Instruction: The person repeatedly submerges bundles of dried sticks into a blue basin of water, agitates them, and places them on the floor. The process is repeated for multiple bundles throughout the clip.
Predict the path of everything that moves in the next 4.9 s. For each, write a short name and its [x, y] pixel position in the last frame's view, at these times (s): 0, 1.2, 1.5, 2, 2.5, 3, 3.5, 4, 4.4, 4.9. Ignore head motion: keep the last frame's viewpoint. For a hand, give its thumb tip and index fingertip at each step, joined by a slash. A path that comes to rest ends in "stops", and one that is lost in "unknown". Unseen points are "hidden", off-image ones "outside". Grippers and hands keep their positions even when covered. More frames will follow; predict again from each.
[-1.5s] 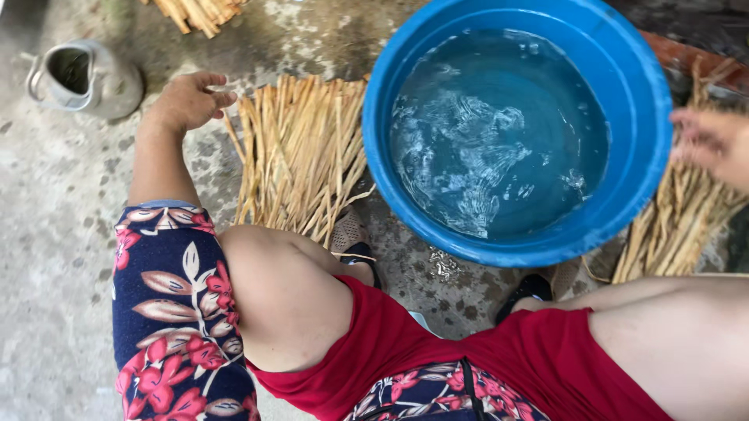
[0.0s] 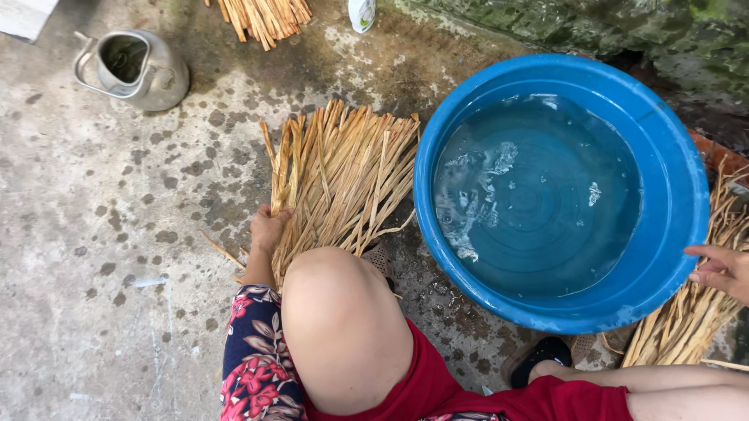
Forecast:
bundle of dried tan sticks: [282, 187] [417, 150] [477, 192] [616, 116] [524, 184] [516, 185] [498, 153] [510, 154] [513, 179] [510, 170]
left hand: [295, 206]/[282, 207] [442, 198]/[444, 169] [552, 237]/[573, 196] [605, 135]/[663, 95] [442, 211]/[437, 192] [500, 237]/[486, 237] [505, 207]/[520, 210] [508, 198]/[513, 206] [508, 215]/[504, 220] [511, 226]/[513, 232]
right hand: [677, 271]/[674, 240] [584, 252]/[636, 158] [535, 210]/[592, 153] [585, 171]/[598, 158] [580, 228]/[595, 232] [524, 234]/[525, 231] [500, 203]/[510, 204] [505, 206]/[498, 207] [535, 212]/[526, 213] [514, 221]/[513, 206]

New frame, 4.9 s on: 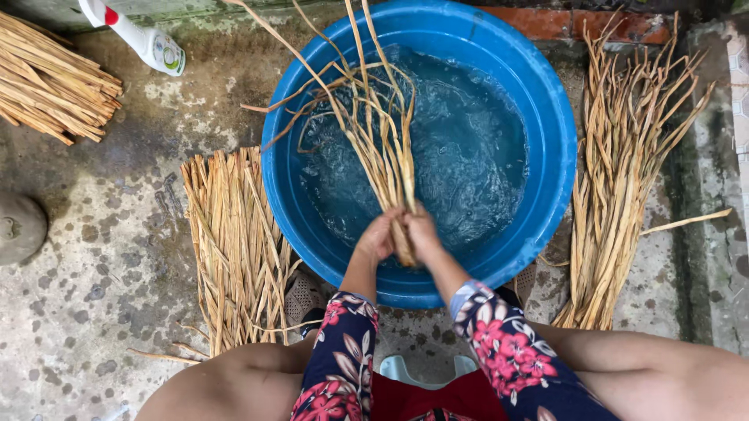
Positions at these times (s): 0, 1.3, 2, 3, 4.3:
bundle of dried tan sticks: [380, 152] [381, 150] [358, 138] [418, 218] [284, 120]
left hand: [403, 210]/[412, 212] [409, 205]/[411, 232] [304, 215]/[303, 231] [386, 277]/[379, 265] [233, 188]/[249, 216]
right hand: [400, 207]/[397, 190] [404, 189]/[410, 185] [514, 147]/[491, 154] [468, 150]/[461, 153] [457, 138]/[415, 146]

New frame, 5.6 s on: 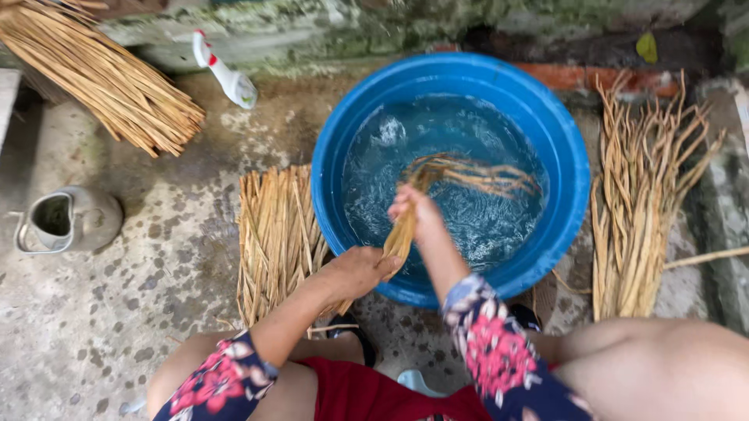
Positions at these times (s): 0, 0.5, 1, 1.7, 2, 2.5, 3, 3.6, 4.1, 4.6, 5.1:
bundle of dried tan sticks: [410, 210] [350, 142] [415, 230] [385, 187] [413, 242] [375, 188] [420, 146] [414, 154] [401, 164] [409, 162] [420, 224]
left hand: [394, 256]/[379, 275] [293, 188]/[294, 208] [384, 265]/[373, 279] [392, 248]/[381, 254] [371, 269]/[370, 272] [385, 245]/[377, 255] [389, 196]/[384, 193] [409, 227]/[401, 228] [423, 234]/[414, 232] [426, 237]/[428, 247] [377, 254]/[372, 248]
right hand: [408, 186]/[407, 189] [486, 172]/[454, 184] [427, 190]/[424, 195] [383, 201]/[376, 209] [472, 180]/[468, 186] [385, 197]/[382, 199] [496, 167]/[498, 166] [452, 205]/[458, 205] [428, 216]/[420, 225] [422, 209]/[410, 221] [483, 172]/[479, 180]

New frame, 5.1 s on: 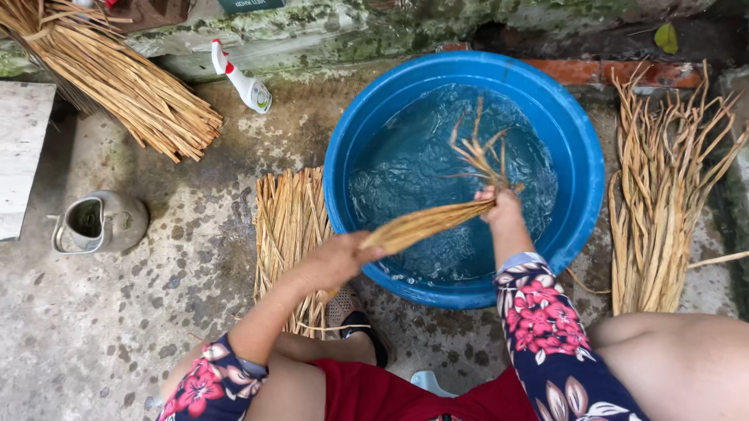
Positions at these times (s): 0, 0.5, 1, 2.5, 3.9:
bundle of dried tan sticks: [427, 222] [407, 175] [395, 141] [451, 239] [396, 182]
left hand: [382, 251]/[378, 245] [412, 239]/[409, 244] [314, 187]/[318, 211] [424, 277]/[410, 289] [401, 258]/[401, 269]
right hand: [492, 169]/[488, 177] [396, 190]/[389, 193] [549, 177]/[519, 180] [468, 186]/[459, 185] [387, 202]/[384, 204]

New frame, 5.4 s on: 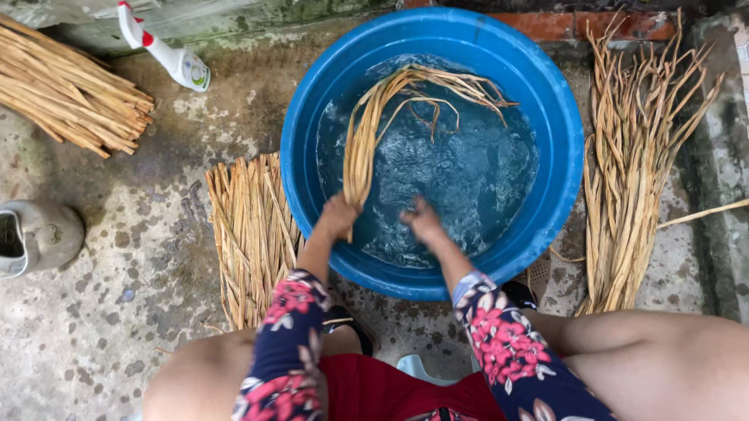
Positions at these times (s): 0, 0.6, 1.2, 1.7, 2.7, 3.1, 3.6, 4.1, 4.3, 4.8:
bundle of dried tan sticks: [369, 117] [377, 101] [388, 116] [424, 207] [381, 117] [383, 118] [419, 126] [392, 148] [407, 181] [607, 110]
left hand: [369, 202]/[359, 192] [387, 194]/[374, 177] [420, 216]/[417, 237] [357, 260]/[349, 276] [344, 200]/[332, 200] [387, 249]/[384, 222] [366, 216]/[360, 215] [392, 157]/[394, 163] [335, 124]/[338, 132] [540, 25]/outside
right hand: [398, 200]/[412, 183] [384, 198]/[393, 186] [394, 195]/[393, 195] [484, 143]/[473, 152] [464, 137]/[442, 148] [391, 204]/[392, 201] [400, 227]/[401, 226] [433, 230]/[434, 228] [525, 224]/[527, 212] [710, 255]/[718, 246]

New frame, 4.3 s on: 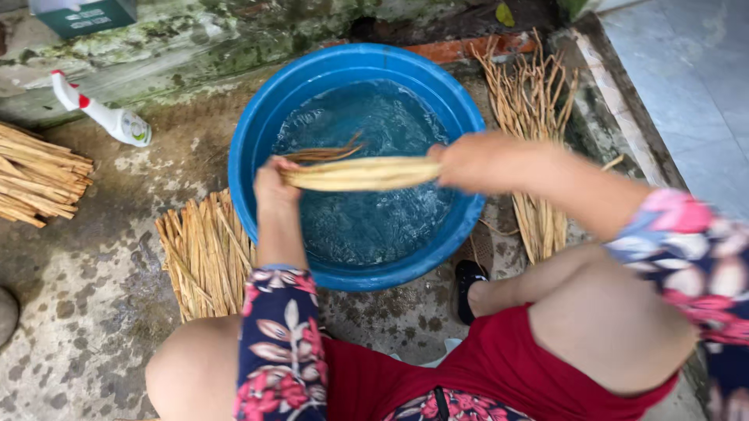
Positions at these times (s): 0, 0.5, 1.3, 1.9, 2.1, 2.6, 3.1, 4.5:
bundle of dried tan sticks: [345, 175] [490, 97] [539, 159] hidden hidden hidden hidden hidden
left hand: [275, 144]/[278, 149] [407, 24]/[403, 10] [239, 143]/[234, 124] [113, 303]/[107, 293] [163, 331]/[150, 331] [221, 306]/[202, 315] [199, 313]/[185, 315] [203, 316]/[202, 312]
right hand: [441, 181]/[443, 175] [593, 191]/[598, 184] [542, 260]/[563, 247] [519, 101]/[512, 73] [488, 102]/[472, 80] [495, 131]/[486, 110] [499, 134]/[492, 113] [468, 135]/[459, 114]

